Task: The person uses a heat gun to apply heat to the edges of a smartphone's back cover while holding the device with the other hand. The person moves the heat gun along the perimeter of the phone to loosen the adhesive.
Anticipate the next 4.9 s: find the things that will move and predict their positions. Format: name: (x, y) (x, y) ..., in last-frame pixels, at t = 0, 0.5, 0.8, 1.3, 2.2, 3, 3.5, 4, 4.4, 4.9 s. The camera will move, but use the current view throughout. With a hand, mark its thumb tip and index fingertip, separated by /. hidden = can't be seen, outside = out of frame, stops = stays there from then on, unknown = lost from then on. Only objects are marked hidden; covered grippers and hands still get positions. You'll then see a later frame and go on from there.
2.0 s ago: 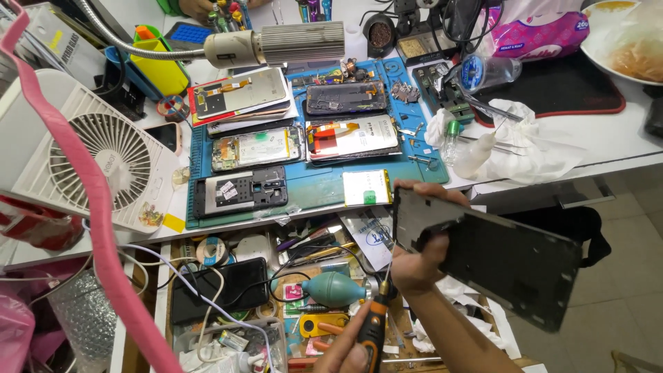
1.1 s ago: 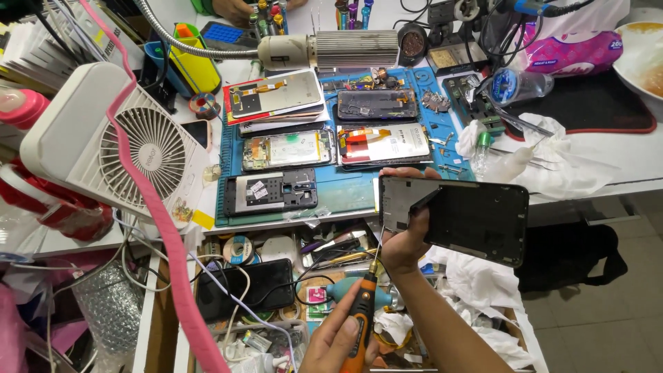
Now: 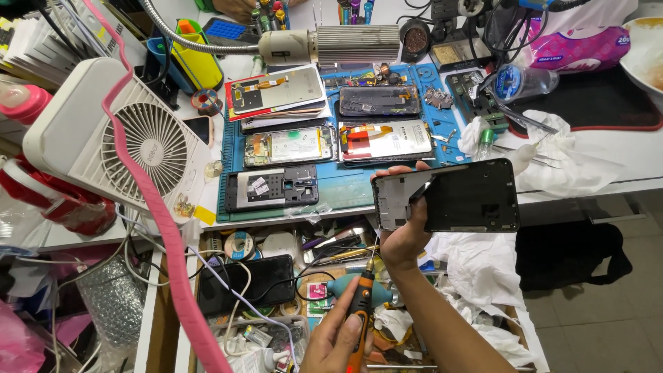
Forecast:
black smartphone frame: (446, 199) (443, 193) (442, 196) (443, 204) (445, 208) (442, 212) (442, 213) (443, 210) stops

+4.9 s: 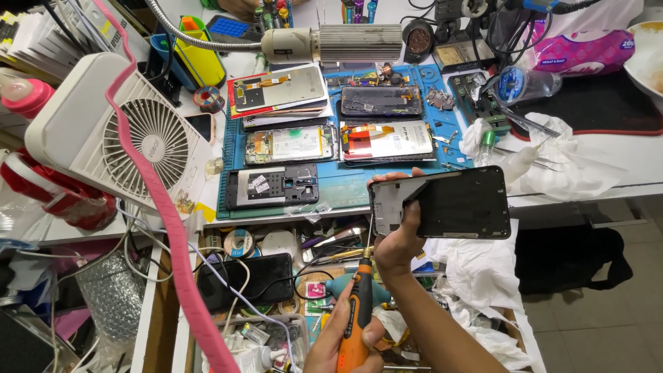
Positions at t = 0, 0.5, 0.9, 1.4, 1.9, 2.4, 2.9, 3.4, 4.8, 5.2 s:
black smartphone frame: (439, 204) (440, 205) (436, 207) (436, 207) (433, 212) (424, 218) (426, 215) (429, 212) (437, 203) (438, 205)
left hand: (340, 304)/(357, 277) (339, 307)/(357, 278) (339, 301)/(354, 272) (343, 290)/(353, 262) (357, 295)/(351, 259) (358, 295)/(350, 257) (358, 289)/(349, 252) (358, 289)/(349, 251) (368, 304)/(355, 269) (371, 307)/(357, 272)
right hand: (413, 201)/(411, 173) (413, 201)/(411, 174) (410, 202)/(407, 175) (410, 202)/(408, 175) (404, 207)/(405, 183) (392, 217)/(400, 206) (396, 210)/(399, 191) (393, 209)/(401, 199) (411, 201)/(409, 173) (412, 200)/(411, 173)

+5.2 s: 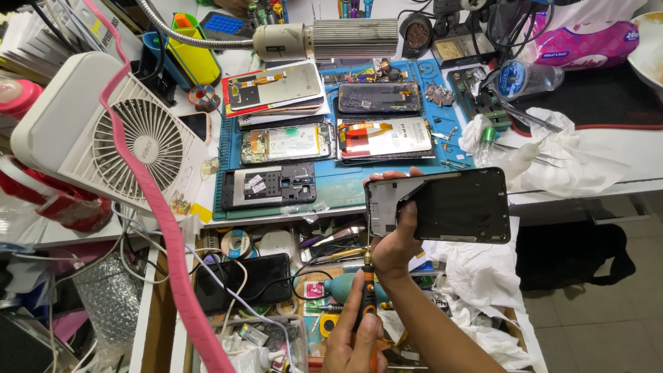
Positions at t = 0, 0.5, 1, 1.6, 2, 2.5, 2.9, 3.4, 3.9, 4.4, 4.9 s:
black smartphone frame: (437, 206) (438, 205) (439, 204) (436, 207) (435, 207) (436, 207) (435, 205) (393, 185) (399, 204) (399, 211) (395, 215)
orange and black pen-shaped power tool: (369, 314) (366, 315) (364, 314) (364, 302) (360, 295) (360, 296) (354, 296) (294, 290) (316, 295) (332, 280) (333, 276)
left hand: (370, 310)/(356, 273) (363, 307)/(354, 268) (361, 306)/(353, 266) (361, 293)/(351, 253) (356, 284)/(349, 245) (357, 285)/(349, 245) (351, 285)/(344, 244) (302, 301)/(298, 257) (323, 312)/(322, 266) (332, 298)/(335, 253) (331, 294)/(332, 250)
right hand: (410, 201)/(409, 173) (411, 201)/(410, 172) (411, 200)/(410, 172) (410, 202)/(406, 174) (408, 204)/(403, 175) (409, 204)/(406, 174) (408, 201)/(402, 174) (384, 189)/(360, 170) (396, 207)/(364, 197) (391, 217)/(362, 206) (387, 223)/(356, 211)

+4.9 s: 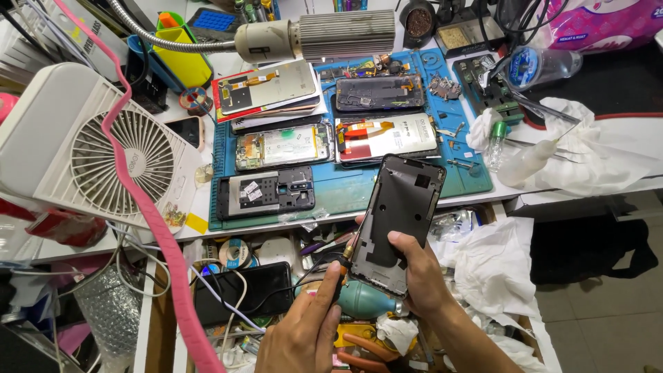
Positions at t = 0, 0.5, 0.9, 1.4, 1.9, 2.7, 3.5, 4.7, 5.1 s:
black smartphone frame: (399, 224) (398, 226) (395, 226) (391, 230) (388, 234) (380, 237) (375, 247) (361, 261) (364, 268)
orange and black pen-shaped power tool: (335, 289) (337, 291) (333, 292) (335, 280) (338, 270) (340, 256) (288, 247) (237, 265) (232, 270)
left hand: (333, 308)/(333, 262) (335, 308)/(334, 263) (331, 311)/(330, 264) (335, 300)/(332, 252) (338, 292)/(333, 243) (342, 274)/(335, 227) (294, 274)/(287, 225) (222, 296)/(259, 242) (231, 302)/(255, 245)
right hand: (390, 233)/(358, 219) (388, 235)/(358, 219) (389, 236)/(357, 223) (386, 239)/(354, 227) (380, 241)/(355, 238) (374, 243)/(345, 240) (375, 251)/(337, 258) (363, 269)/(334, 285) (366, 269)/(338, 296)

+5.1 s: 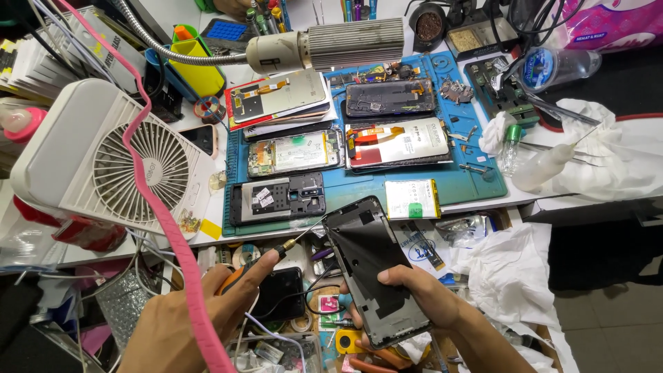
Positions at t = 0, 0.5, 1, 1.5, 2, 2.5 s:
black smartphone frame: (377, 271) (380, 274) (382, 276) (382, 281) stops
orange and black pen-shaped power tool: (247, 273) (241, 273) (240, 280) (235, 281) stops
left hand: (246, 304)/(269, 249) (246, 306)/(266, 250) (245, 312)/(264, 261) (220, 326)/(258, 265) (218, 329)/(257, 271) (220, 322)/(261, 268)
right hand: (379, 273)/(351, 300) (385, 276)/(345, 299) (389, 277)/(349, 305) (389, 284)/(352, 309) (387, 285)/(350, 314) (387, 287)/(348, 315)

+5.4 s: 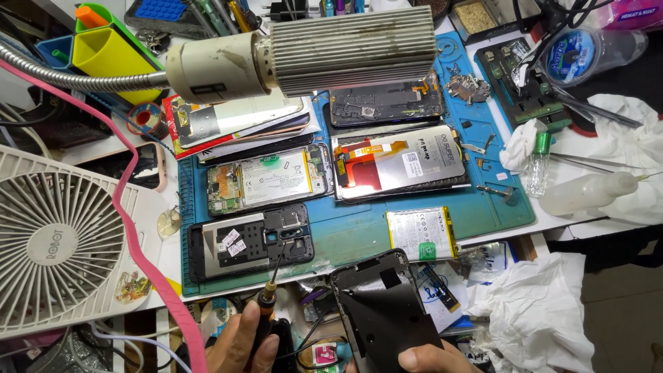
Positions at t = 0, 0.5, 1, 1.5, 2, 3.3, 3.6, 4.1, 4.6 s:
black smartphone frame: (392, 325) (393, 339) (411, 367) (406, 367) (403, 372) (403, 355) (400, 349) (392, 348) (392, 340)
orange and black pen-shaped power tool: (259, 326) (230, 369) outside outside outside outside outside outside outside
left hand: (273, 344)/(256, 297) (241, 372)/(229, 338) outside outside outside outside outside/(237, 358) outside/(240, 352) outside/(231, 359)
right hand: (410, 354)/(385, 336) (402, 345)/(364, 372) (419, 372)/outside (417, 371)/outside outside (413, 364)/outside (409, 354)/outside (397, 362)/outside (398, 347)/(357, 366)

